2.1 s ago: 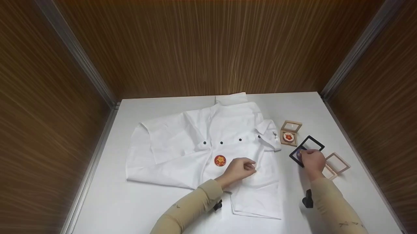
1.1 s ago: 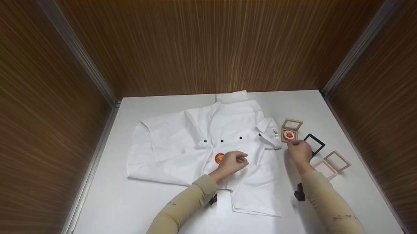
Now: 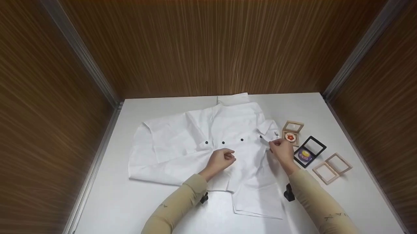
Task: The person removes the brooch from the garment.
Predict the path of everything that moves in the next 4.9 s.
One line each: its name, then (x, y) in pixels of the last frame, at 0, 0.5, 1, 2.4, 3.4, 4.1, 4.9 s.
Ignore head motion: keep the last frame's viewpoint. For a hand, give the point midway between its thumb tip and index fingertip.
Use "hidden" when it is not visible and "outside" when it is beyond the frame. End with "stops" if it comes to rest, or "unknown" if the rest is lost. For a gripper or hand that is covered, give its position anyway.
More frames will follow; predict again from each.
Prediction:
left hand: (238, 154) (232, 151) (226, 150) (221, 151) (221, 154) (221, 155) (221, 158)
right hand: (274, 142) (264, 141) (258, 141) (239, 149) (231, 157) stops

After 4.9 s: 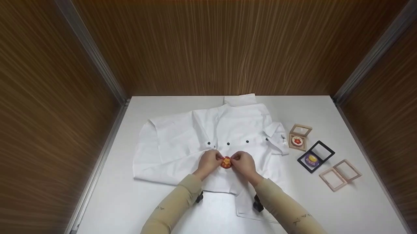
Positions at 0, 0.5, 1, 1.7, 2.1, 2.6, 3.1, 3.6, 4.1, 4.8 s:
round red and yellow brooch: (226, 162) (226, 162) (227, 159) (229, 156) (230, 157) stops
left hand: (225, 159) (226, 157) (227, 155) (228, 152) (229, 152) (230, 152) (229, 154) (230, 156) (230, 156) (233, 154)

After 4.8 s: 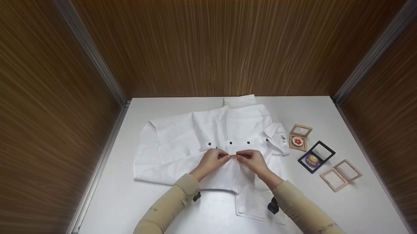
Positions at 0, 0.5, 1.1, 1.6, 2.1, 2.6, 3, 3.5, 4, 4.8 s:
round red and yellow brooch: (233, 156) (232, 152) (234, 149) (234, 147) stops
left hand: (233, 155) (231, 152) (232, 150) (232, 148) (234, 146) (235, 144) stops
right hand: (240, 153) (241, 150) (243, 149) (243, 146) stops

